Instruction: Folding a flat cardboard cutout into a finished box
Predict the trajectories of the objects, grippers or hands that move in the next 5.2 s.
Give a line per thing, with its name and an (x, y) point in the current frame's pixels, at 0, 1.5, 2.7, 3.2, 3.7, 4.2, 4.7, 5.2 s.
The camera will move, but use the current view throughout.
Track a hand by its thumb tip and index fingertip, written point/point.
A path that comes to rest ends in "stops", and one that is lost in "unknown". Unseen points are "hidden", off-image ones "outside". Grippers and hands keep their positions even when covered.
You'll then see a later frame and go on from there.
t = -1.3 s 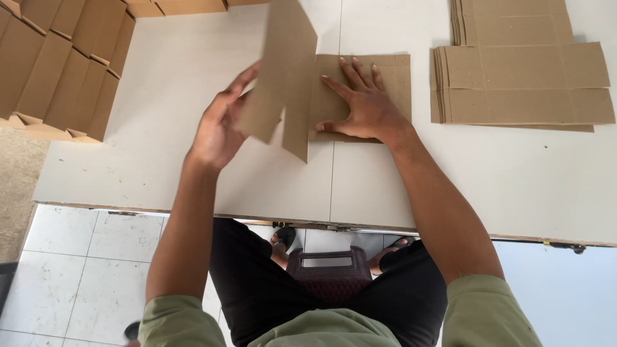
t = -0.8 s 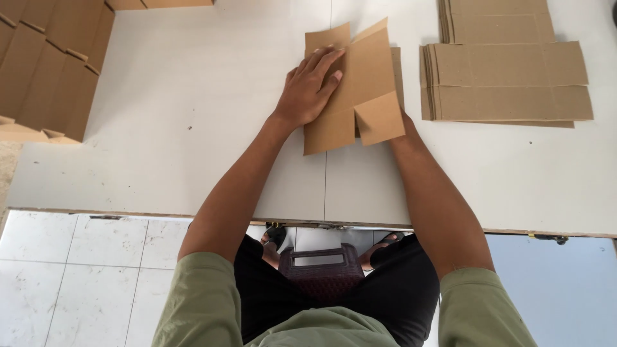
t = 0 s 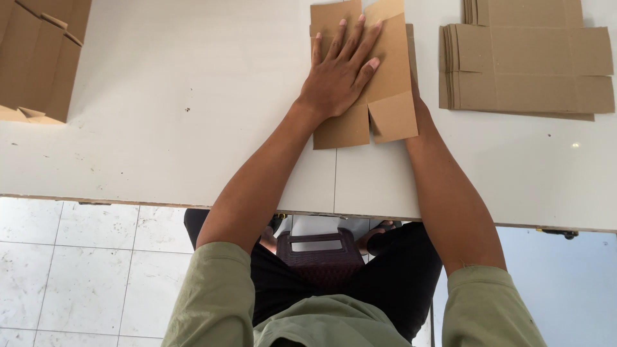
flat brown cardboard box cutout: (364, 75) (311, 70) (293, 68) (294, 65) (295, 67) (295, 69) (291, 65) (292, 64)
left hand: (376, 61)/(378, 24) (216, 2)/(226, 50) (311, 63)/(312, 29) (311, 67)/(311, 28) (311, 67)/(314, 30) (309, 64)/(312, 23) (299, 48)/(302, 18) (304, 49)/(303, 17)
right hand: (389, 122)/(390, 109) (379, 70)/(428, 39) (331, 81)/(327, 55) (327, 98)/(338, 62) (321, 117)/(335, 89) (311, 49)/(321, 21) (305, 120)/(309, 78) (307, 62)/(315, 32)

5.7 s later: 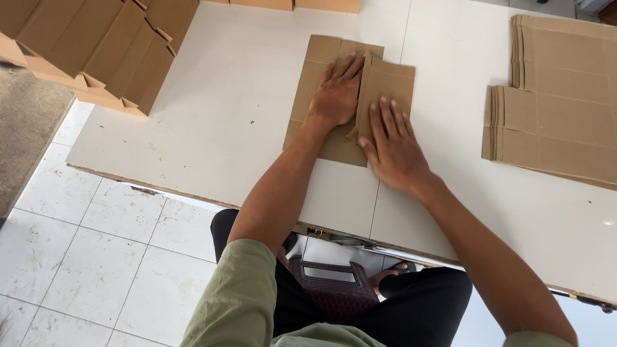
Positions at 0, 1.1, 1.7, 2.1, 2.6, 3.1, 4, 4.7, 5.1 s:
flat brown cardboard box cutout: (351, 98) (385, 102) (380, 105) (383, 100) (413, 100) (412, 111) (404, 109) (381, 100) (372, 99)
left hand: (361, 85)/(370, 62) (396, 106)/(400, 100) (328, 95)/(303, 59) (319, 69)/(303, 70) (386, 47)/(409, 59) (403, 100)/(404, 81) (394, 204)/(397, 165) (347, 172)/(336, 128) (333, 142)/(334, 116)
right hand: (361, 141)/(373, 107) (516, 70)/(499, 64) (425, 111)/(424, 92) (425, 109)/(424, 89) (413, 124)/(425, 87) (433, 118)/(436, 96) (431, 118)/(438, 94) (403, 117)/(395, 104) (448, 107)/(455, 91)

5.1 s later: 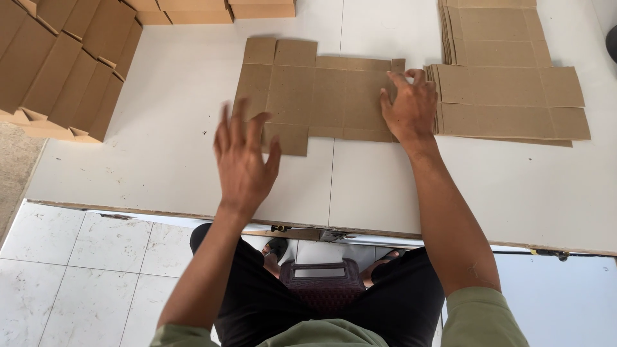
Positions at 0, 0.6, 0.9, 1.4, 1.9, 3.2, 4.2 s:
flat brown cardboard box cutout: (316, 96) (313, 97) (316, 98) (312, 109) (292, 106) (292, 97) (325, 88)
left hand: (274, 141)/(268, 115) (274, 83)/(277, 64) (276, 86)/(278, 66) (304, 101)/(307, 84) (281, 97)/(285, 78) (280, 95)/(285, 75) (297, 85)/(284, 103)
right hand: (386, 93)/(390, 77) (391, 91)/(406, 63) (401, 80)/(418, 48) (361, 81)/(351, 73) (330, 98)/(320, 84) (289, 159)/(285, 154) (343, 119)/(386, 72)

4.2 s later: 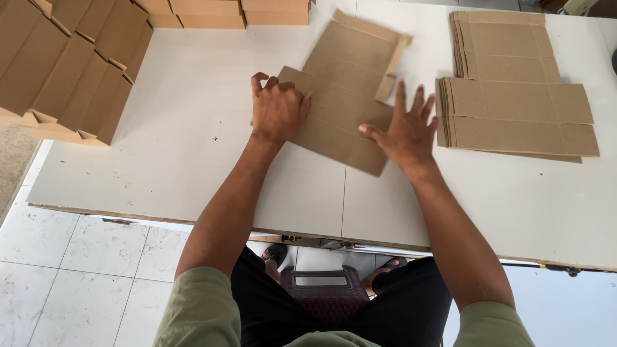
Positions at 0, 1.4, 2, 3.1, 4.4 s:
flat brown cardboard box cutout: (339, 96) (351, 91) stops
left hand: (311, 92)/(296, 109) (322, 114)/(332, 102) (326, 106)/(335, 99) (329, 116)/(336, 109) (341, 127)/(344, 121)
right hand: (358, 128)/(402, 83) (385, 109)/(419, 86) (367, 98)/(374, 70) (348, 130)/(360, 146) (373, 102)/(359, 102)

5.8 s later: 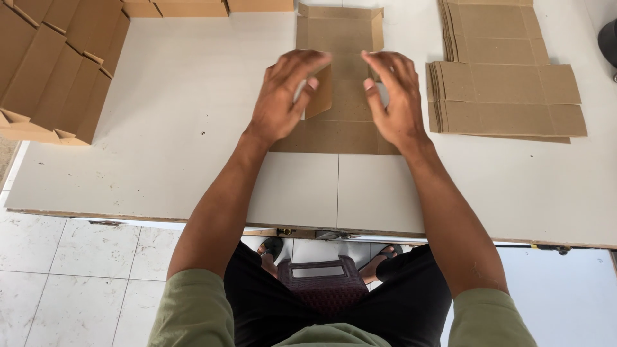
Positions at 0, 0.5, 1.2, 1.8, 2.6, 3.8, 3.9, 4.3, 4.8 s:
flat brown cardboard box cutout: (339, 85) (337, 85) (338, 81) (338, 68) stops
left hand: (313, 80)/(328, 59) (301, 76)/(290, 83) (321, 128)/(327, 100) (299, 73)/(301, 55) (303, 98)/(297, 69) (318, 110)/(318, 67) (315, 112)/(316, 62) (309, 113)/(315, 106) (309, 106)/(293, 100)
right hand: (371, 79)/(365, 54) (386, 83)/(387, 88) (340, 157)/(339, 114) (355, 100)/(357, 79) (370, 104)/(380, 74) (362, 110)/(373, 94) (360, 106)/(362, 79) (363, 109)/(361, 104) (367, 108)/(390, 117)

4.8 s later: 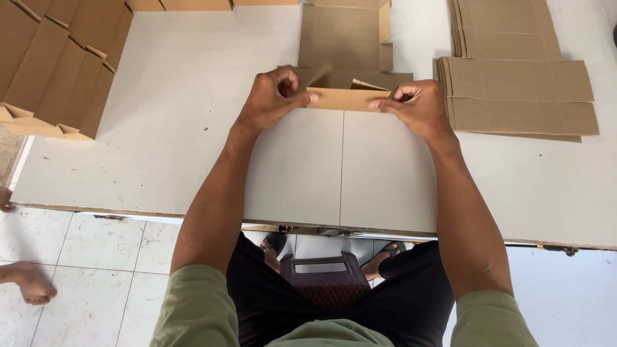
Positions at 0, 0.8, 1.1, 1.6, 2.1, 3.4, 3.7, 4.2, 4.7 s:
flat brown cardboard box cutout: (345, 60) (344, 62) (344, 74) (343, 86) (339, 90) (342, 122) (342, 121) (344, 123) (339, 126)
left hand: (312, 102)/(296, 96) (274, 54)/(298, 110) (299, 80)/(305, 79) (298, 84)/(295, 84) (309, 90)/(302, 61) (316, 92)/(298, 62) (316, 90)/(300, 61) (339, 100)/(328, 68) (336, 97)/(342, 88)
right hand: (372, 105)/(395, 114) (421, 62)/(400, 103) (389, 88)/(392, 104) (385, 87)/(390, 95) (372, 91)/(375, 72) (373, 85)/(377, 86) (372, 84)/(379, 63) (350, 94)/(357, 73) (347, 90)/(347, 92)

